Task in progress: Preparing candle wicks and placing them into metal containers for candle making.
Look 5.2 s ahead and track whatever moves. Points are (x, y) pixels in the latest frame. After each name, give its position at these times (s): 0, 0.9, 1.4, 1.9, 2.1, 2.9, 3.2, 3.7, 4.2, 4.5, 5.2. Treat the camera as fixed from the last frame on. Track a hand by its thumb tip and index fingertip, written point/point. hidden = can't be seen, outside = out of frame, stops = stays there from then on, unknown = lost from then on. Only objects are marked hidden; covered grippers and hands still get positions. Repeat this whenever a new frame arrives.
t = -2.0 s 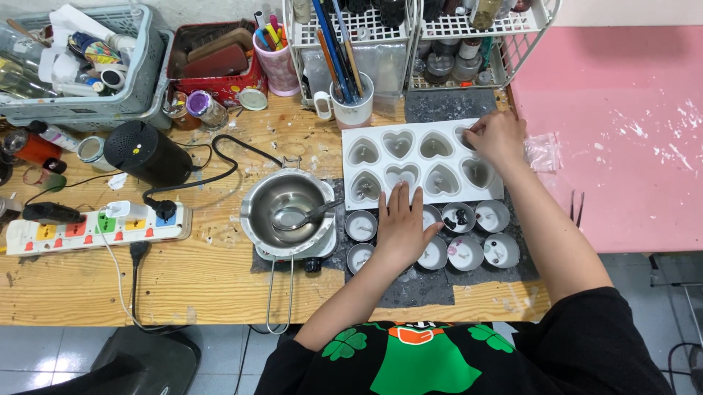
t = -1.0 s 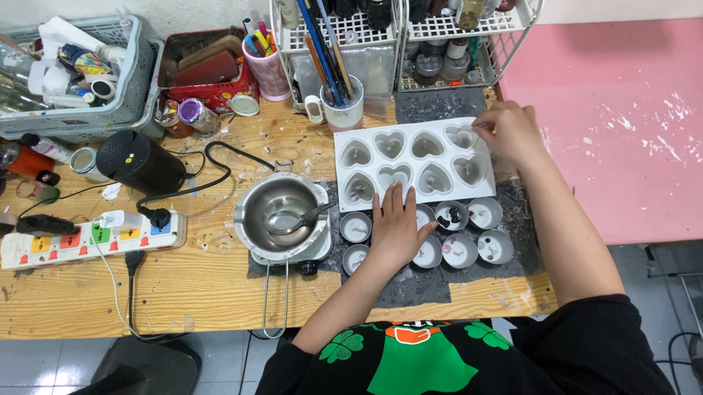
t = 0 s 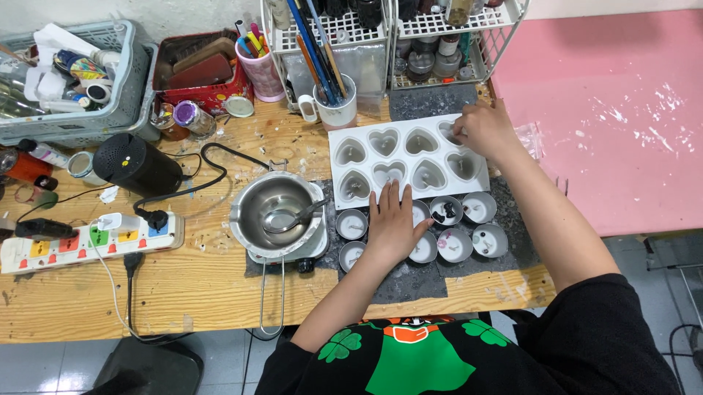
left hand: (432, 221)/(405, 186) (431, 221)/(405, 186) (431, 221)/(406, 186) (431, 219)/(409, 184) (422, 206)/(418, 186) (428, 179)/(426, 179) (423, 175)/(422, 175) (422, 177)/(421, 176) (413, 172)/(417, 168) (406, 215)/(407, 212) (415, 220)/(412, 219)
right hand: (462, 139)/(461, 136) (464, 139)/(464, 137) (463, 140)/(459, 136) (469, 169)/(471, 157) (466, 175)/(463, 161) (471, 177)/(470, 169) (477, 172)/(476, 165) (472, 177)/(471, 164) (478, 180)/(471, 175) (483, 180)/(477, 172) (437, 225)/(432, 215)

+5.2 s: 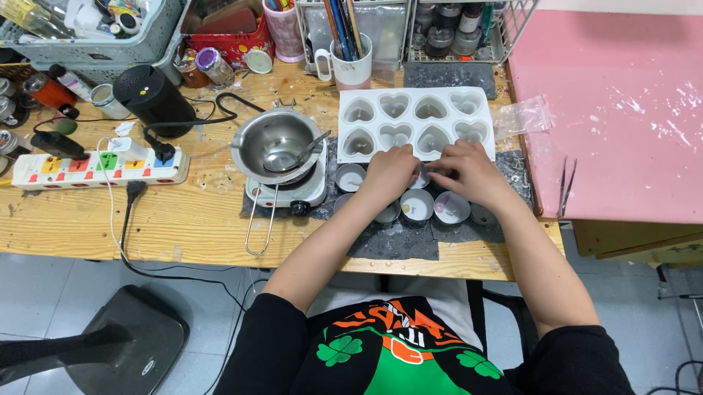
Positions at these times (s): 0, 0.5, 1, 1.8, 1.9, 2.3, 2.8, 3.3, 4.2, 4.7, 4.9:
left hand: (413, 176)/(410, 175) (382, 182)/(380, 174) (379, 171)/(376, 167) (371, 190)/(369, 186) (376, 202)/(372, 196) (371, 223)/(367, 213) (351, 219)/(340, 199) (355, 217)/(348, 196) (365, 223)/(352, 205) stops
right hand: (432, 178)/(429, 168) (430, 178)/(425, 170) (423, 180)/(415, 171) (437, 168)/(429, 163) (429, 174)/(417, 166) (425, 177)/(420, 175) (423, 178)/(417, 177) (370, 182)/(368, 175) stops

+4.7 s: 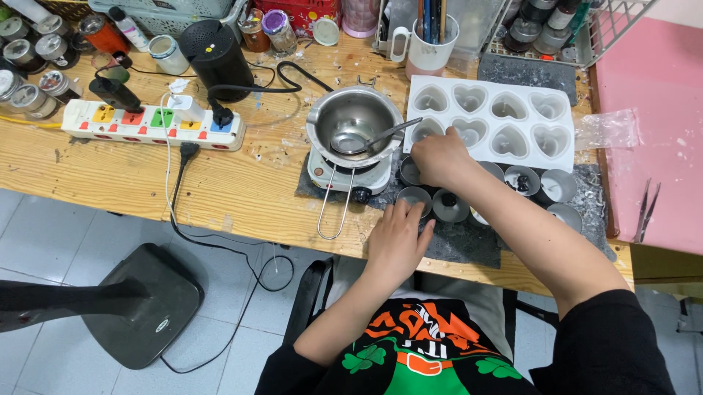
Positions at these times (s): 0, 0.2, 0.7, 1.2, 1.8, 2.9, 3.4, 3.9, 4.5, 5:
right hand: (432, 174)/(430, 167) (432, 177)/(432, 168) (432, 180)/(434, 173) (432, 175)/(432, 169) (423, 171)/(424, 162) (427, 175)/(427, 167) (422, 175)/(414, 168) stops

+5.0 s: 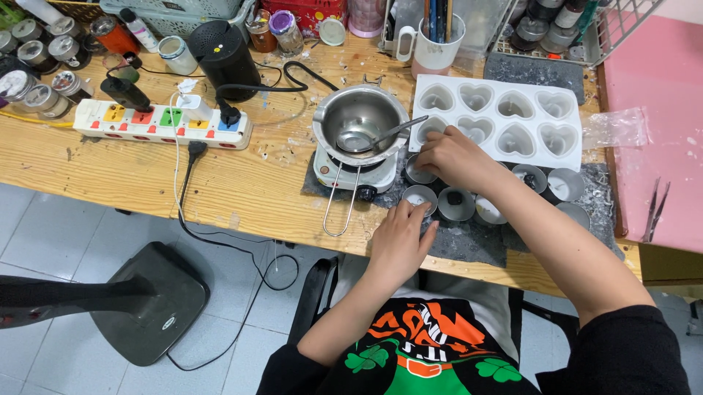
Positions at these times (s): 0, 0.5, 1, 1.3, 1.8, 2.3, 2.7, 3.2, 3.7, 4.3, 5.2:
left hand: (435, 225)/(425, 206) (419, 217)/(416, 202) (423, 221)/(416, 205) (424, 222)/(416, 206) (425, 224)/(416, 206) (425, 225)/(417, 206) (419, 223)/(410, 203) (423, 217)/(417, 198) (429, 217)/(425, 197) (468, 228)/(459, 196) (453, 192)/(468, 152)
right hand: (424, 174)/(420, 171) (427, 173)/(420, 164) (420, 172)/(416, 165) (422, 169)/(418, 162) (421, 168)/(417, 165) (422, 167)/(423, 159) (455, 156)/(456, 151) (495, 181)/(497, 177) (540, 221)/(530, 216) (517, 243)/(521, 226) (529, 241)/(533, 227)

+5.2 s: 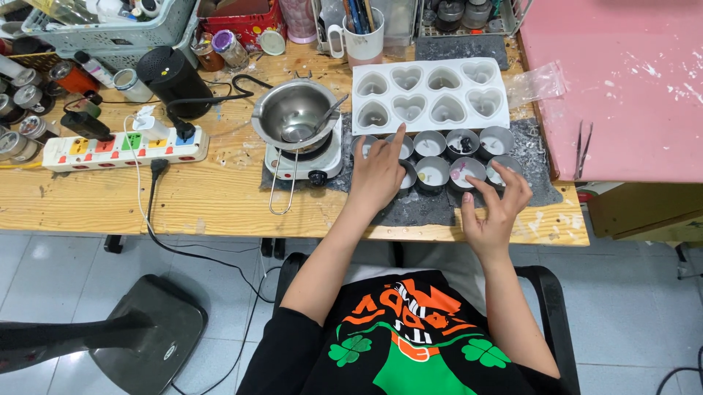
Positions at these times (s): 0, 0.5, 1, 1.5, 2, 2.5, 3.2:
left hand: (398, 166)/(401, 126) (392, 195)/(388, 164) (390, 197)/(392, 177) (391, 203)/(396, 185) stops
right hand: (466, 195)/(467, 182) (499, 188)/(510, 174) (459, 196)/(474, 178) (453, 156)/(456, 141) (385, 122)/(386, 113) (382, 118)/(384, 115) (375, 112)/(375, 109)

